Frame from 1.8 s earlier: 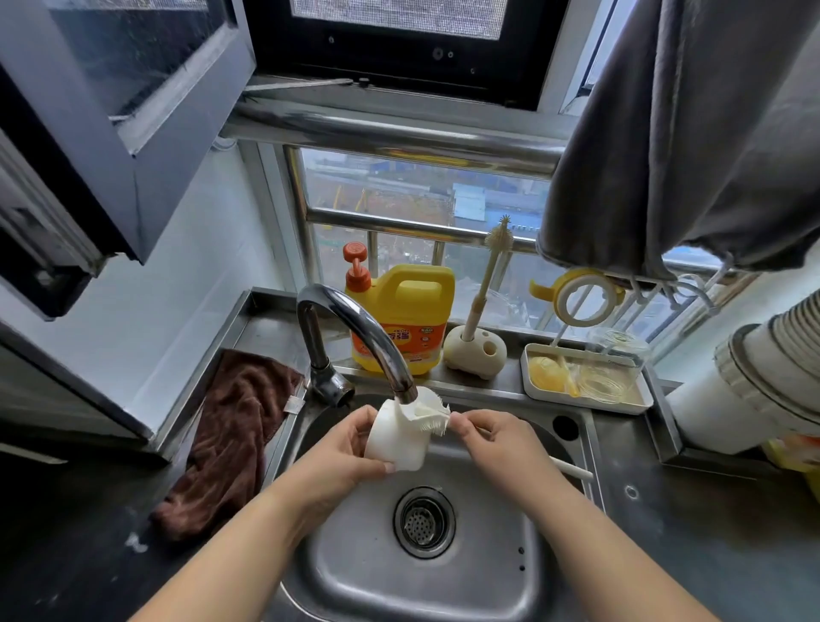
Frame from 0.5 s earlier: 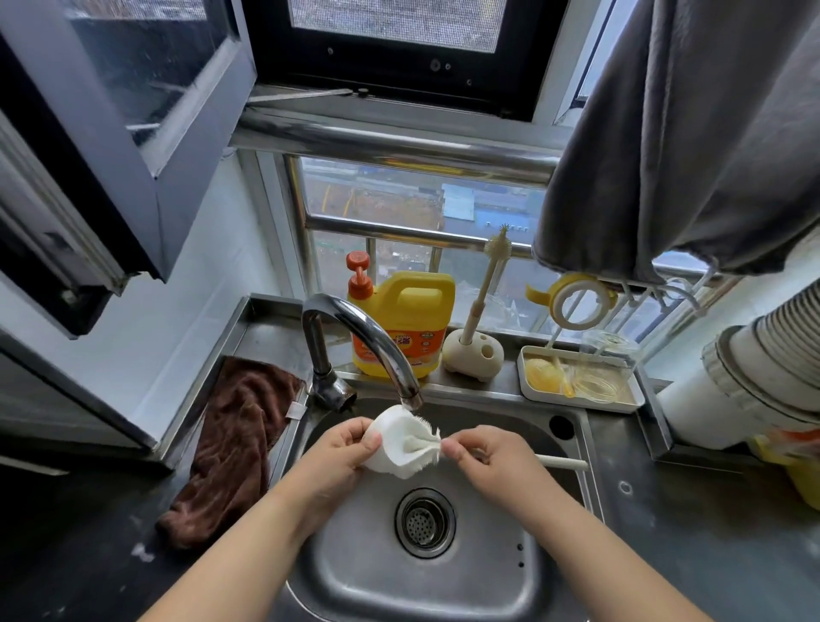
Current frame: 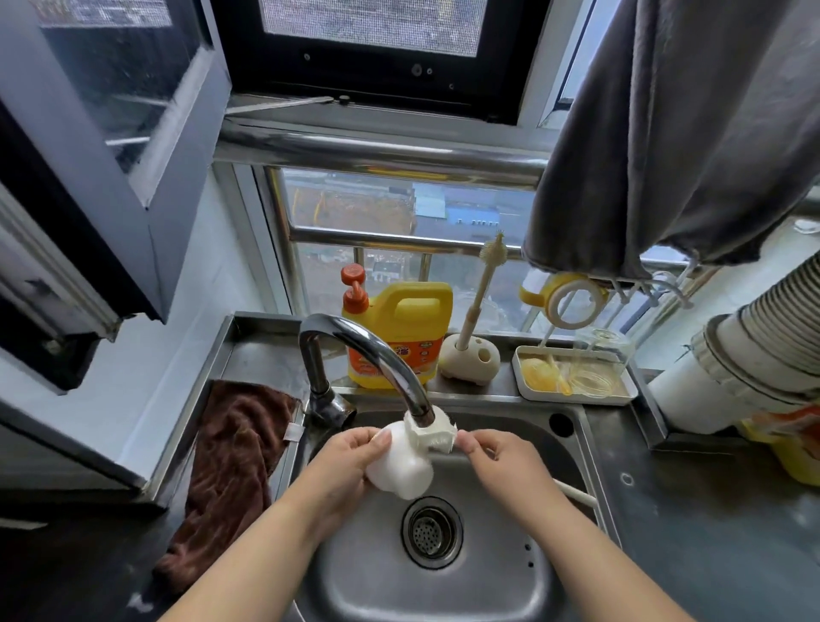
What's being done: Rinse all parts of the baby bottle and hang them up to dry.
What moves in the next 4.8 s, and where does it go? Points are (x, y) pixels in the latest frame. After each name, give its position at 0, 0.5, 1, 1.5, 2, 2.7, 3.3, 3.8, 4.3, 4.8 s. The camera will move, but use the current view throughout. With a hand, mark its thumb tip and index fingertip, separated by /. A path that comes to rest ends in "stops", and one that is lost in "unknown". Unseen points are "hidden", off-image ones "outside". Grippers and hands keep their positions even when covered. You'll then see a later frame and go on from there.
white baby bottle cap: (398, 463) (404, 466) (405, 464) (418, 459) (422, 472) (410, 457) (404, 467) (397, 449) (411, 454) (406, 459)
white round-headed bottle brush: (497, 459) (492, 471) (526, 476) (541, 472) (528, 474) (522, 470) (455, 446) (521, 442) (503, 411) (506, 457)
left hand: (390, 433)/(400, 445) (398, 442)/(394, 454) (408, 457)/(393, 466) (427, 462)/(416, 455) (419, 467)/(421, 470) (409, 473)/(412, 473) (428, 508)/(380, 423) (423, 489)/(409, 420) (436, 491)/(424, 433) (426, 499)/(419, 425)
right hand: (460, 432)/(453, 443) (452, 456)/(444, 466) (478, 468)/(472, 474) (493, 459)/(492, 473) (486, 454)/(479, 466) (480, 443)/(476, 461) (444, 461)/(446, 471) (477, 426)/(468, 433) (444, 438)/(462, 437) (441, 451)/(456, 461)

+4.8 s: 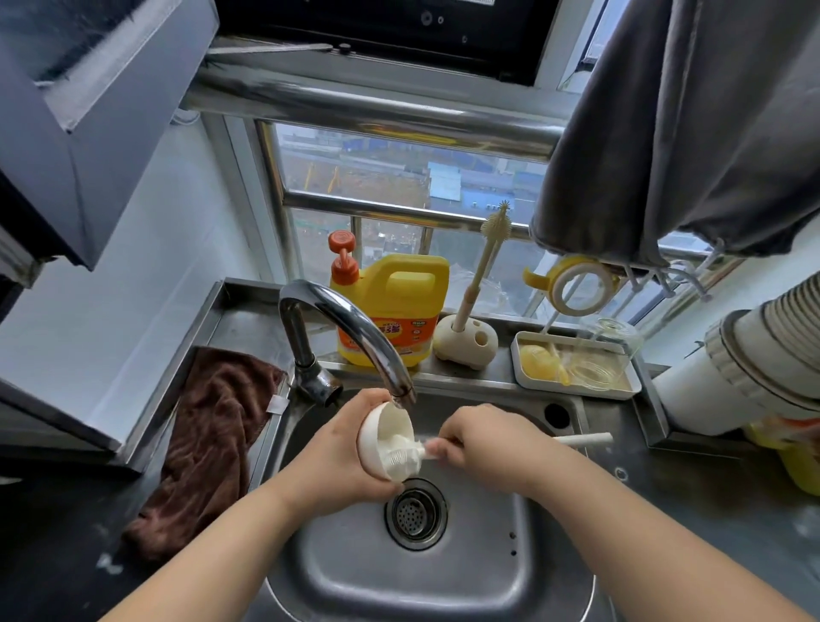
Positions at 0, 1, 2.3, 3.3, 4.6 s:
white round-headed bottle brush: (493, 446) (498, 454) (490, 461) (503, 405) (472, 491)
right hand: (425, 435)/(441, 446) (428, 434)/(436, 447) (419, 444)/(433, 462) (453, 455)/(458, 438) (410, 450)/(411, 494)

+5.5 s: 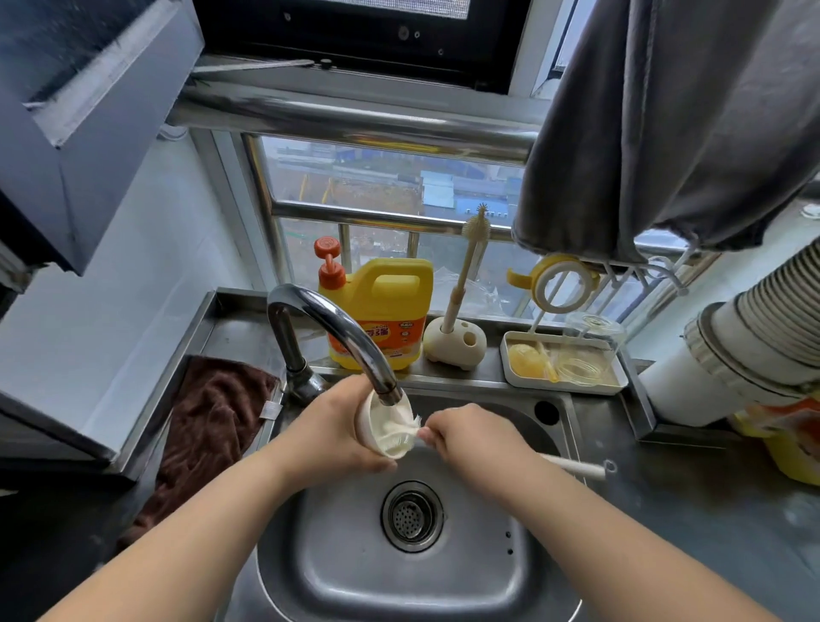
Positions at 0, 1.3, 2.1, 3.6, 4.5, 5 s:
white baby bottle cap: (386, 425) (398, 437) (390, 446) (387, 450) (371, 438) (397, 447)
white round-headed bottle brush: (489, 446) (500, 448) (493, 484) (490, 491) (506, 470) (498, 480)
left hand: (398, 469)/(402, 391) (412, 483)/(413, 402) (404, 489)/(404, 413) (401, 496)/(401, 415) (392, 487)/(375, 412) (412, 497)/(411, 418)
right hand: (419, 426)/(427, 435) (424, 432)/(435, 437) (419, 458)/(427, 482) (416, 462)/(426, 482) (453, 436)/(462, 463) (429, 455)/(434, 460)

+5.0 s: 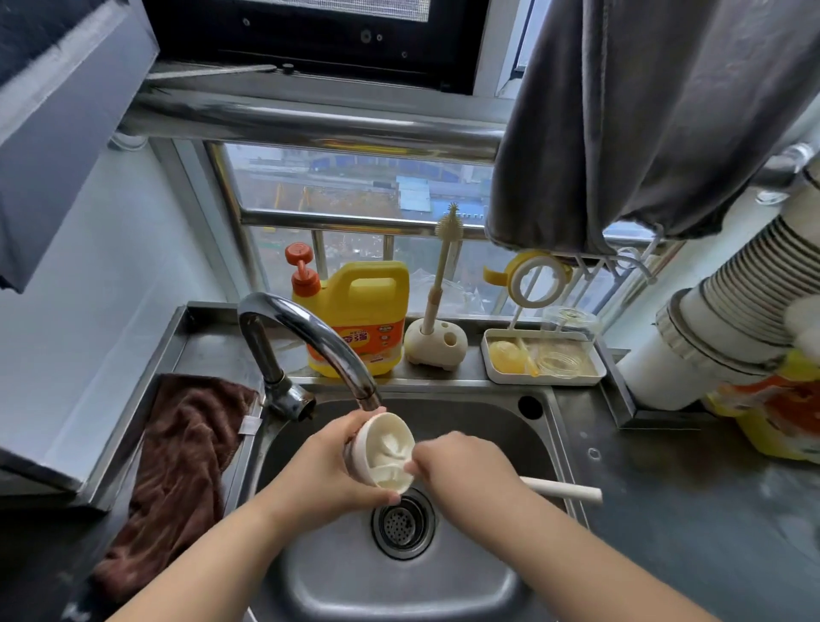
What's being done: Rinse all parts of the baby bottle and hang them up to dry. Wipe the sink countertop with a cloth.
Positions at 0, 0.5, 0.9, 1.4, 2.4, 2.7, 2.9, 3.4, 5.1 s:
white baby bottle cap: (381, 453) (439, 489) (542, 473) (596, 393) (526, 345) (521, 348) stops
white round-headed bottle brush: (484, 478) (541, 514) (617, 543) (684, 475) (628, 444) (628, 448) (623, 443) (527, 376) (485, 309)
left hand: (399, 503)/(393, 421) (467, 529)/(446, 462) (569, 510)/(533, 450) (621, 401)/(593, 381) (541, 340)/(519, 325) (534, 342)/(504, 326) (525, 350)/(499, 331) (470, 435)/(479, 423) (357, 412)/(373, 417)
right hand: (414, 458)/(420, 462) (507, 486)/(522, 516) (572, 474)/(592, 492) (645, 414)/(635, 432) (611, 437)/(603, 440) (610, 441)/(604, 444) (607, 435)/(604, 441) (511, 359)/(506, 367) (483, 300)/(470, 308)

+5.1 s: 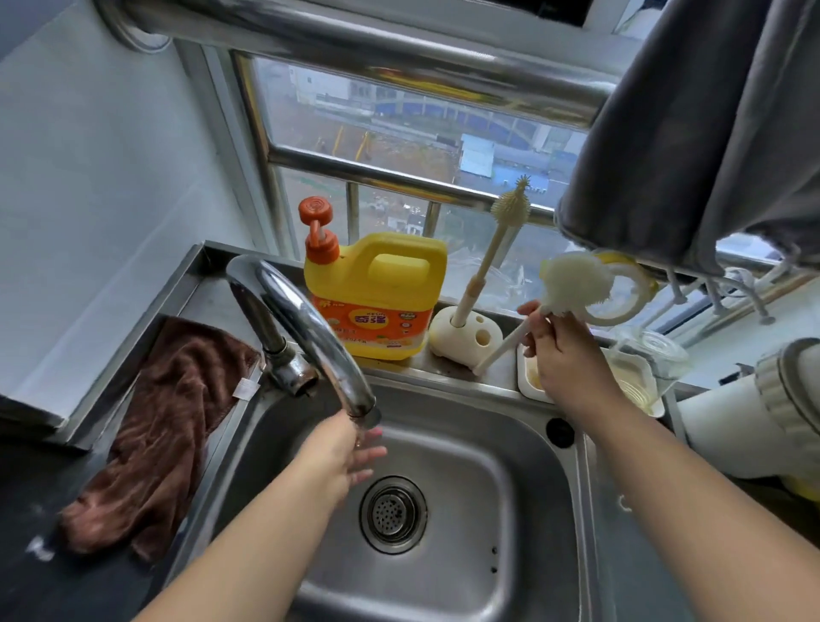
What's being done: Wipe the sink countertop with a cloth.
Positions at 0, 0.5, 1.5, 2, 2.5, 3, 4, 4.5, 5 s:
white round-headed bottle brush: (536, 318) (545, 272) (517, 278) stops
thin straw cleaning brush: hidden hidden outside outside outside (538, 502) (517, 298) hidden hidden
left hand: (360, 404)/(377, 414) (424, 445)/(434, 448) (503, 464)/(511, 465) outside outside (493, 516)/(507, 541) (406, 445)/(412, 439) (367, 448)/(375, 442) (156, 477)/(147, 463)
right hand: (536, 307)/(517, 312) (549, 260)/(528, 261) (556, 439)/(549, 429) outside outside (523, 489)/(520, 491) (521, 291)/(511, 300) (471, 357)/(476, 362) (305, 557)/(302, 565)

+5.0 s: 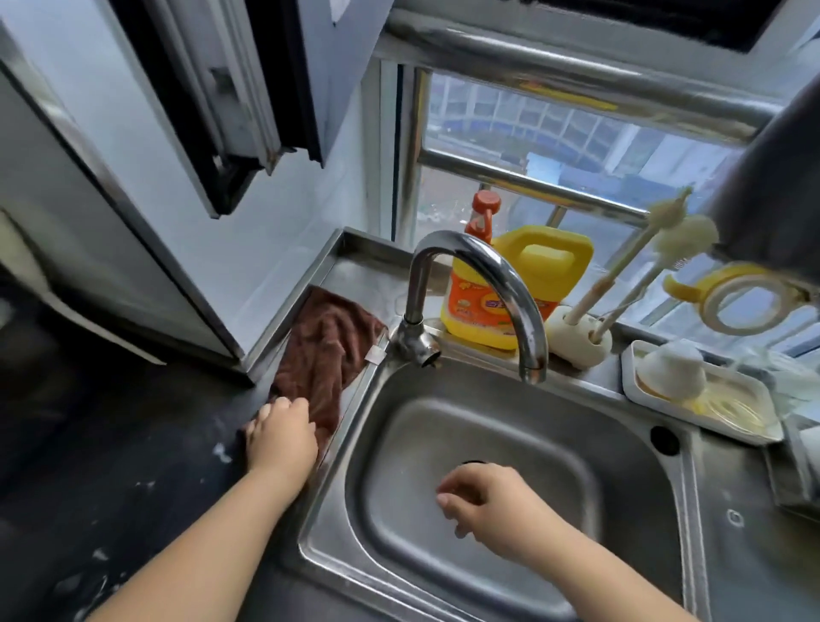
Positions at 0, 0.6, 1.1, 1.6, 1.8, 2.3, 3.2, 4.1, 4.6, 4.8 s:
brown cloth: (314, 372) (484, 492) (569, 552) (593, 500) (657, 607) (803, 621) (760, 568) outside outside outside
left hand: (310, 414)/(299, 403) (488, 464)/(480, 438) (630, 605)/(574, 562) (641, 482)/(693, 515) (720, 591)/(703, 534) (770, 604)/(767, 613) (729, 558)/(738, 540) outside outside outside/(473, 613)
right hand: (442, 496)/(441, 501) (486, 439)/(444, 460) (578, 482)/(535, 488) (649, 485)/(623, 491) (674, 533)/(630, 551) outside (729, 547)/(734, 494) outside outside outside

